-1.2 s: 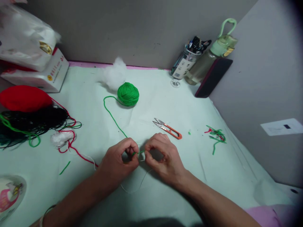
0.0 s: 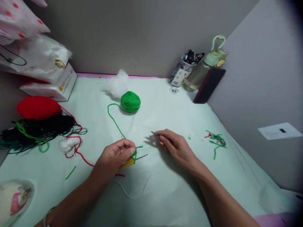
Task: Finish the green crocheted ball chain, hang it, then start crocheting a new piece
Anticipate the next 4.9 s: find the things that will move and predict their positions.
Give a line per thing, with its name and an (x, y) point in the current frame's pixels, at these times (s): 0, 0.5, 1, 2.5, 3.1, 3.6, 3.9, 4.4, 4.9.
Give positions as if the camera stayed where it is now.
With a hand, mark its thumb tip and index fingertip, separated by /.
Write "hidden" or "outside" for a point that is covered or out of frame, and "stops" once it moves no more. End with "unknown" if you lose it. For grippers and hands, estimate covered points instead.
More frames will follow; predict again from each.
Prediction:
orange thread snips: (160, 138) (146, 152) (159, 135) hidden hidden hidden hidden hidden hidden
yellow crochet hook: (129, 163) (132, 165) (124, 166) outside outside (204, 224) (198, 226) (198, 216) (196, 204)
small green crochet piece: (135, 154) (137, 157) (133, 151) outside (159, 226) (159, 223) outside (163, 222) (159, 212)
left hand: (138, 148)/(133, 150) (140, 151)/(137, 153) (137, 146)/(132, 143) outside outside/(148, 194) outside/(155, 209) outside/(159, 222) (128, 208)/(134, 208) (120, 217)/outside
right hand: (160, 136)/(154, 136) (145, 156)/(137, 154) (158, 148)/(152, 145) outside/(173, 219) outside/(169, 203) (178, 222)/(166, 202) outside/(157, 204) outside/(166, 197) (178, 215)/(163, 180)

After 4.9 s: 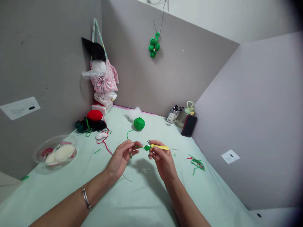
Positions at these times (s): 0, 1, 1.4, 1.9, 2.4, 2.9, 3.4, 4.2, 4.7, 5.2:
yellow crochet hook: (160, 148) (159, 152) (156, 159) (161, 154) (163, 150) (164, 149) (163, 153) (163, 153) (159, 153) (163, 154)
small green crochet piece: (147, 148) (144, 150) (143, 152) (141, 152) (141, 153) (139, 154) (140, 154) (140, 153) (143, 153) (148, 154)
left hand: (135, 142)/(131, 150) (143, 155)/(139, 150) (142, 154)/(142, 151) (140, 151)/(141, 152) (142, 152)/(139, 154) (142, 151)/(142, 151) (142, 149)/(140, 150) (143, 149)/(141, 151) (144, 151)/(142, 152) (136, 139)/(135, 139)
right hand: (153, 146)/(150, 142) (147, 149)/(146, 149) (145, 151)/(142, 151) (149, 148)/(146, 149) (153, 145)/(149, 149) (155, 144)/(150, 148) (153, 147)/(148, 154) (153, 147)/(149, 154) (147, 149)/(145, 151) (149, 150)/(151, 150)

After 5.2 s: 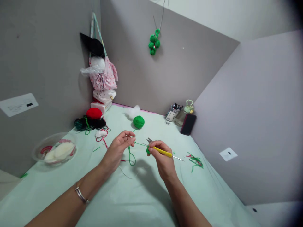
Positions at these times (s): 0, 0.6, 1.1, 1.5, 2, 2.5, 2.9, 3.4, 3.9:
yellow crochet hook: (163, 152) (170, 164) (169, 166) (162, 167) (166, 157) (169, 158) (172, 154) (172, 155) (173, 150)
small green crochet piece: (148, 151) (151, 156) (154, 151) (150, 150) (151, 147) (152, 151) stops
left hand: (136, 137)/(135, 136) (123, 124)/(134, 122) (156, 149)/(151, 135) (152, 148)/(148, 137) (151, 148)/(150, 142) (153, 148)/(154, 139) (152, 148)/(154, 140) (152, 148)/(152, 137) (151, 150)/(153, 139)
right hand: (149, 148)/(151, 147) (153, 154)/(155, 156) (155, 152)/(155, 155) (152, 154)/(151, 153) (153, 147)/(154, 147) (155, 149)/(155, 150) (162, 150)/(158, 148) (160, 152)/(157, 149) (168, 148)/(161, 149)

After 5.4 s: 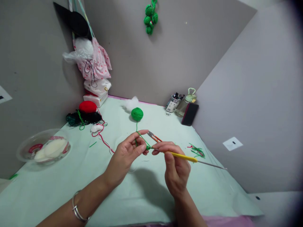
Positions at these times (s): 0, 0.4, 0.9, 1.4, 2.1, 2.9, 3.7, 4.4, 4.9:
yellow crochet hook: (183, 157) (181, 168) (168, 186) (175, 151) (174, 149) (173, 148) (171, 150) (180, 147) (176, 170)
small green crochet piece: (148, 147) (150, 147) (151, 150) (151, 149) (149, 150) (152, 152) (152, 152) (150, 150) (148, 148)
left hand: (146, 143)/(148, 131) (148, 145)/(148, 132) (152, 147)/(152, 133) (152, 148)/(152, 134) (149, 146)/(151, 133) (152, 151)/(153, 137) (154, 151)/(148, 131) (150, 146)/(150, 134) (150, 148)/(148, 132)
right hand: (167, 151)/(159, 153) (162, 157)/(154, 156) (156, 162)/(150, 155) (162, 146)/(155, 146) (162, 146)/(155, 147) (162, 146)/(156, 147) (157, 149)/(154, 148) (168, 145)/(161, 147) (157, 156)/(149, 153)

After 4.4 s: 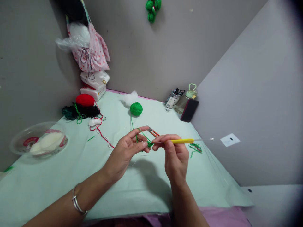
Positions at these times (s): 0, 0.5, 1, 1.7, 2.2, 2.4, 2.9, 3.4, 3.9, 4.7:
yellow crochet hook: (181, 141) (176, 163) (181, 147) (179, 150) (178, 141) (180, 140) (181, 144) (182, 145) (182, 147) (168, 170)
small green crochet piece: (150, 144) (148, 143) (147, 142) (145, 140) (149, 143) (149, 143) (149, 145) (147, 144) (147, 144) (151, 146)
left hand: (150, 140)/(149, 128) (149, 142)/(147, 126) (147, 138)/(148, 126) (148, 139)/(152, 131) (150, 141)/(152, 131) (149, 141)/(150, 132) (150, 142)/(153, 136) (149, 141)/(149, 139) (149, 141)/(149, 139) (153, 144)/(153, 129)
right hand: (168, 140)/(161, 141) (156, 150)/(149, 147) (166, 142)/(160, 142) (160, 143)/(155, 141) (165, 139)/(159, 139) (168, 138)/(160, 140) (166, 139)/(159, 138) (166, 140)/(160, 141) (166, 141)/(158, 141) (152, 149)/(149, 143)

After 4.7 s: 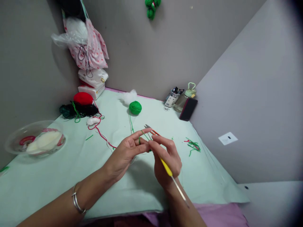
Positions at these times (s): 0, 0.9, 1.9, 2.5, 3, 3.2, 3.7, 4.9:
yellow crochet hook: (167, 169) (178, 138) (181, 154) (160, 164) (174, 144) (176, 140) (176, 156) (171, 154)
left hand: (152, 143)/(152, 128) (150, 142)/(150, 127) (148, 139)/(149, 127) (150, 140)/(150, 128) (150, 142)/(151, 129) (150, 142)/(151, 129) (148, 141)/(148, 128) (148, 138)/(151, 131)
right hand: (152, 148)/(148, 142) (167, 137)/(160, 139) (161, 146)/(154, 142) (151, 145)/(147, 140) (159, 140)/(154, 139) (164, 137)/(157, 139) (159, 148)/(152, 146) (155, 144)/(150, 140)

